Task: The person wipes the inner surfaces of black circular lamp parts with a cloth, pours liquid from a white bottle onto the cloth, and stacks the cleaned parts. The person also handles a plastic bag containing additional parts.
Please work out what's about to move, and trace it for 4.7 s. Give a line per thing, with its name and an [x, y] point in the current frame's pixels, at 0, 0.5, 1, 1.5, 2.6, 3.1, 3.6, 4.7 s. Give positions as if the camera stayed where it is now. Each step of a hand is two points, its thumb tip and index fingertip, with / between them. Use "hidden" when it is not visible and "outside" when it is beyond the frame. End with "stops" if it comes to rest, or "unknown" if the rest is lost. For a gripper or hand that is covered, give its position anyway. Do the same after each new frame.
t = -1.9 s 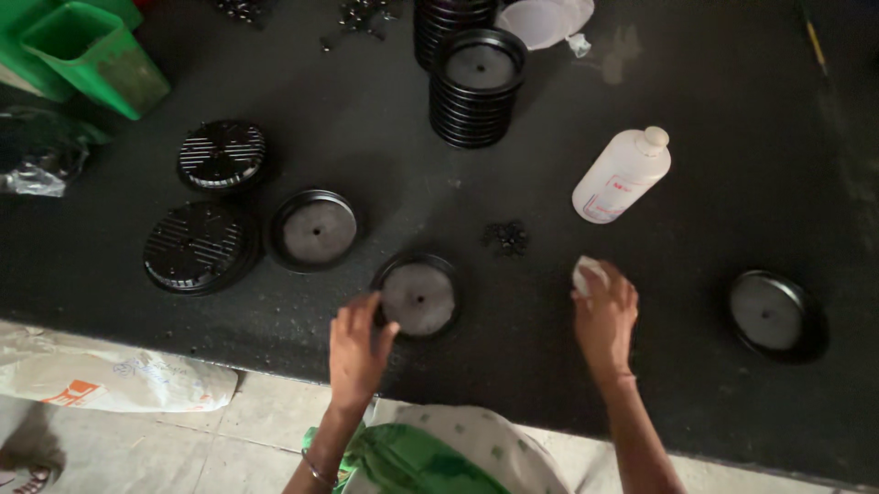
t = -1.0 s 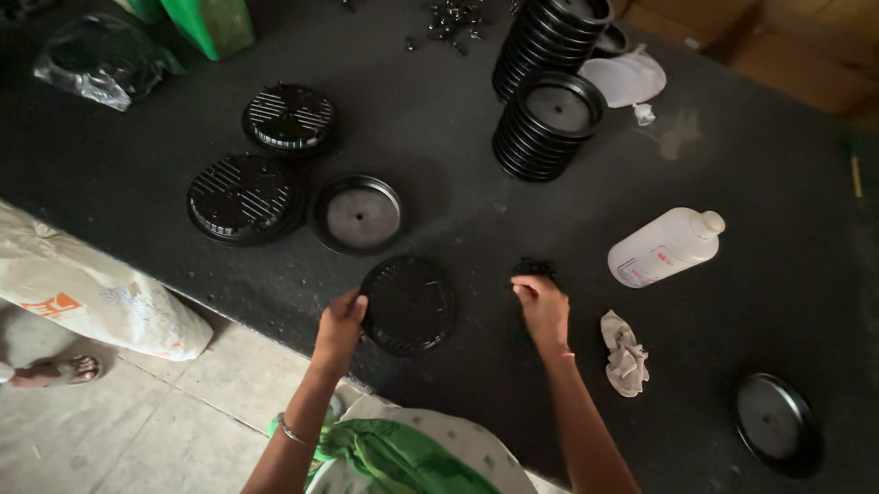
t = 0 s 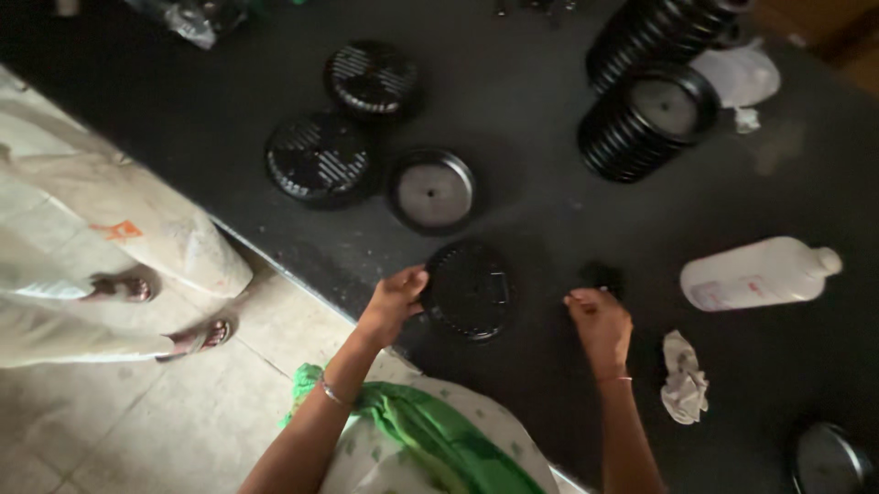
small black round lamp part: [468, 290] [466, 289] [467, 288] [475, 289] [677, 79] [678, 92] [685, 95] [685, 95]
small black round lamp part: [433, 191] [433, 191] [433, 191] [433, 191] [433, 191] [433, 191] [433, 191] [432, 277]
left hand: [421, 277]/[426, 271] [438, 286]/[439, 267] [440, 294]/[439, 267] [443, 301]/[442, 264] [385, 258]/[387, 238] [345, 282]/[348, 271] [407, 253]/[422, 228] [386, 277]/[384, 266]
right hand: [566, 297]/[574, 290] [481, 292]/[482, 281] [488, 290]/[489, 274] [486, 296]/[491, 228] [660, 150]/[663, 135] [658, 132]/[657, 120] [645, 166]/[660, 148] [579, 290]/[584, 282]

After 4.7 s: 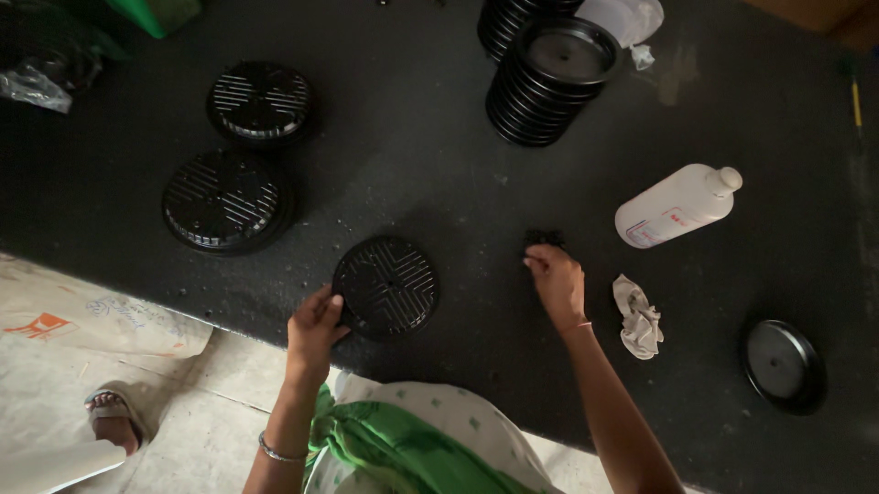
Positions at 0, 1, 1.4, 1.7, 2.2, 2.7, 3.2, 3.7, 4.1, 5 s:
small black round lamp part: [386, 285] [397, 282] [396, 285] [396, 285] [400, 283] [396, 287] [404, 302] [592, 25] [582, 43] [570, 45]
left hand: [338, 300]/[334, 288] [366, 311]/[351, 278] [366, 315]/[352, 278] [367, 315]/[353, 278] [365, 318]/[351, 277] [361, 321]/[350, 279] [346, 320]/[340, 285] [331, 295]/[327, 280] [342, 288]/[316, 260] [82, 281]/[164, 219]
right hand: [528, 259]/[531, 250] [403, 284]/[406, 272] [405, 285]/[406, 273] [407, 288]/[407, 271] [411, 285]/[412, 205] [403, 293]/[392, 220] [444, 282]/[436, 270] [596, 63]/[583, 48] [592, 78]/[578, 68] [573, 87]/[570, 70]

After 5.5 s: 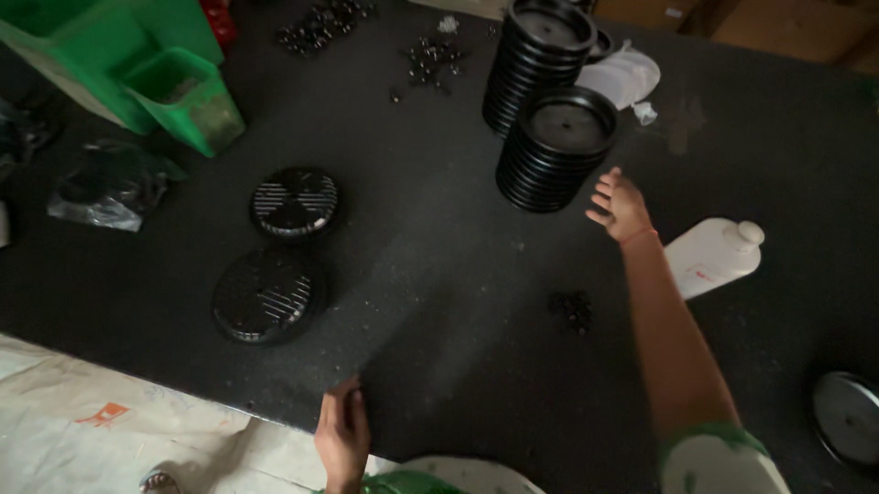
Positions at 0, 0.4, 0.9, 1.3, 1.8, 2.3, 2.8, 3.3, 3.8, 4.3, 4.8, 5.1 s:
small black round lamp part: [570, 122] [569, 127] [566, 131] [495, 112] [462, 68] stops
stack of black lamp parts: [551, 156] [550, 157] [544, 157] [480, 143] [452, 101] stops
small black round lamp part: [295, 202] [295, 202] [295, 202] [295, 202] [295, 202] [295, 202] [299, 200] [361, 220] [476, 283] [541, 219] [528, 233] [528, 233]
large black round lamp part: [262, 294] [262, 294] [262, 294] [262, 294] [262, 294] [262, 294] [262, 294] [262, 294] [262, 294] [262, 294] [275, 288] [294, 309]
left hand: [355, 394]/[354, 382] [360, 384]/[350, 369] [367, 387]/[357, 370] [367, 390]/[360, 373] [368, 395]/[364, 380] [371, 384]/[369, 370] [372, 384]/[371, 371] [372, 384]/[372, 375] [368, 383]/[370, 373] [365, 376]/[365, 367] [270, 286]/[209, 277] [300, 316]/[241, 303]
right hand: [614, 166]/[599, 173] [597, 167]/[581, 168] [591, 173]/[578, 170] [526, 163]/[513, 163] [495, 121]/[483, 123] [496, 118]/[483, 127] [356, 200]/[354, 200] [412, 223]/[410, 220] [533, 285]/[527, 276] [543, 251]/[545, 237] [415, 319]/[409, 311] [368, 330]/[360, 322]

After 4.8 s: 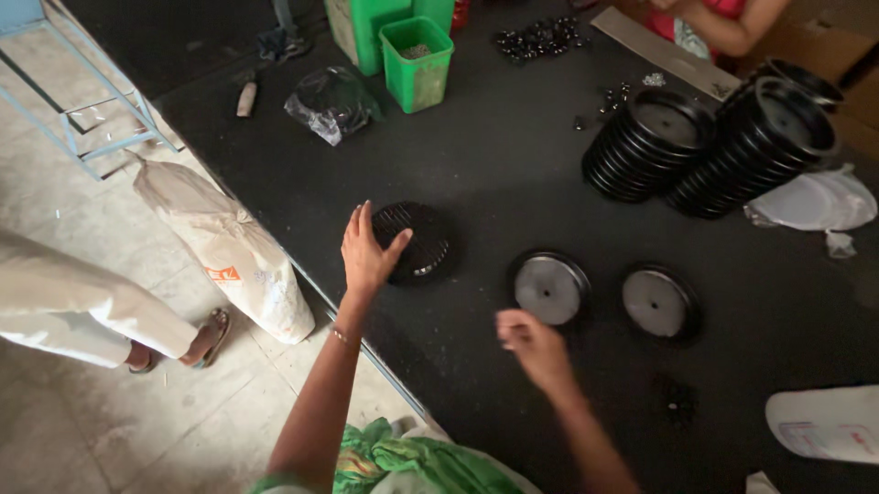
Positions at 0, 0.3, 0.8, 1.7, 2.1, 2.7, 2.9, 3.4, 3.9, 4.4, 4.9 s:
crumpled white cloth: [760, 484] [760, 484] [760, 484] [760, 484] [760, 484] [760, 484] [760, 484] outside outside outside outside
small black round lamp part: [658, 302] [658, 302] [658, 302] [658, 302] [655, 301] [597, 301] stops
small black round lamp part: [549, 288] [549, 288] [549, 288] [535, 233] stops
large black round lamp part: [409, 240] [414, 265] [473, 367] [515, 377] stops
large black round lamp part: hidden [413, 241] [413, 241] [413, 241] [414, 253] [447, 282] stops
white plastic bottle: [827, 424] [827, 424] [827, 424] [827, 424] [827, 424] [827, 424] [827, 424] [827, 424] [827, 424] [816, 404] [820, 404]
left hand: [408, 236]/[367, 207] [416, 273]/[378, 239] [407, 309]/[400, 291] [497, 270]/[503, 244] [426, 298]/[425, 279] [428, 315]/[416, 290] [411, 307]/[393, 284] [395, 314]/[368, 298] [412, 336]/[394, 323] [413, 334]/[399, 323] [422, 338]/[413, 326]
right hand: [509, 326]/[505, 316] [463, 314]/[456, 304] [518, 409]/[516, 393] [518, 437]/[519, 411] [615, 327]/[627, 310] [609, 396]/[611, 381] [723, 492]/[719, 478] outside outside outside outside

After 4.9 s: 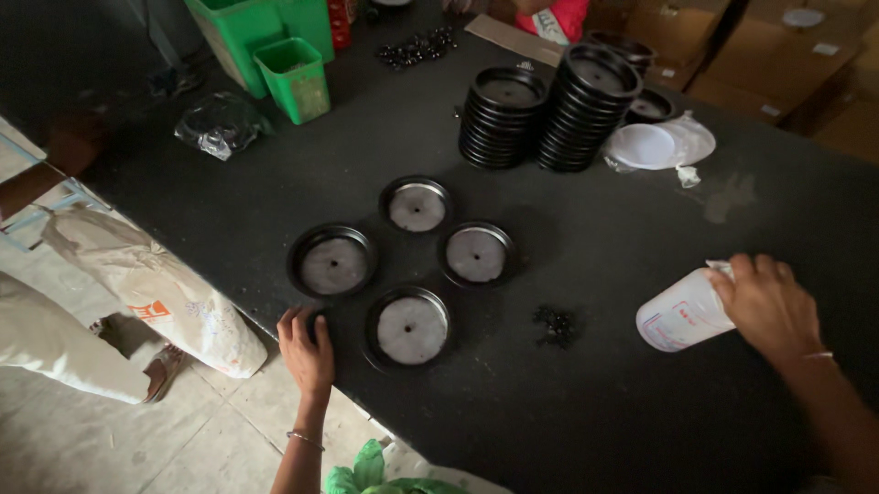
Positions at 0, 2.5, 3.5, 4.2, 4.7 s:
crumpled white cloth: [720, 270] [805, 285] [526, 394] [479, 397] [424, 417]
white plastic bottle: [687, 310] [728, 326] [671, 330] stops
left hand: [320, 317]/[310, 307] [323, 323]/[312, 311] [463, 374]/[454, 357] [467, 402]/[468, 381] [417, 399]/[411, 388]
right hand: [714, 277]/[744, 275] [766, 307]/[789, 314] [553, 372]/[530, 365] [498, 379]/[463, 377] [445, 386]/[433, 378]

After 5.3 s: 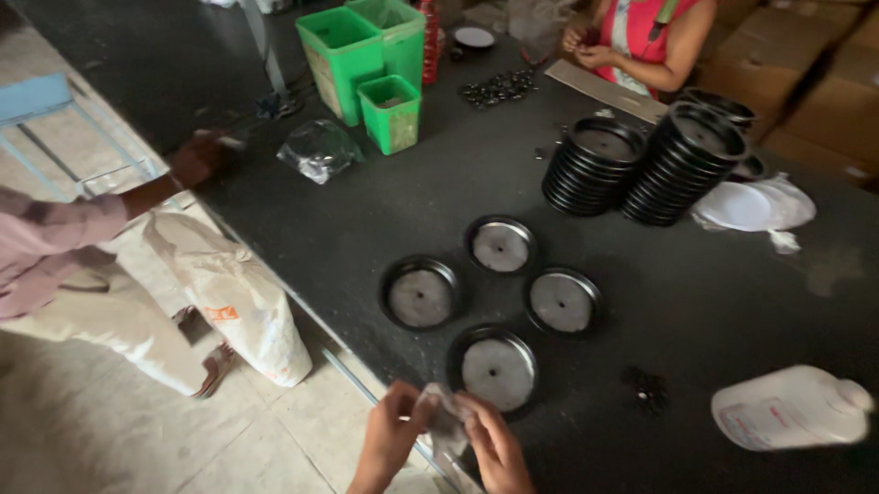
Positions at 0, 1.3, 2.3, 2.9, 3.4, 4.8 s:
crumpled white cloth: [444, 423] [405, 394] [462, 293] [463, 307] [397, 259] [380, 296]
left hand: [432, 398]/[422, 406] [386, 370]/[394, 371] [445, 338]/[444, 321] [448, 341]/[447, 326] [448, 349]/[449, 332] [356, 302]/[359, 298]
right hand: [474, 422]/[466, 403] [428, 385]/[413, 368] [478, 305]/[460, 294] [475, 315]/[459, 303] [403, 267]/[395, 265] [396, 304]/[375, 300]

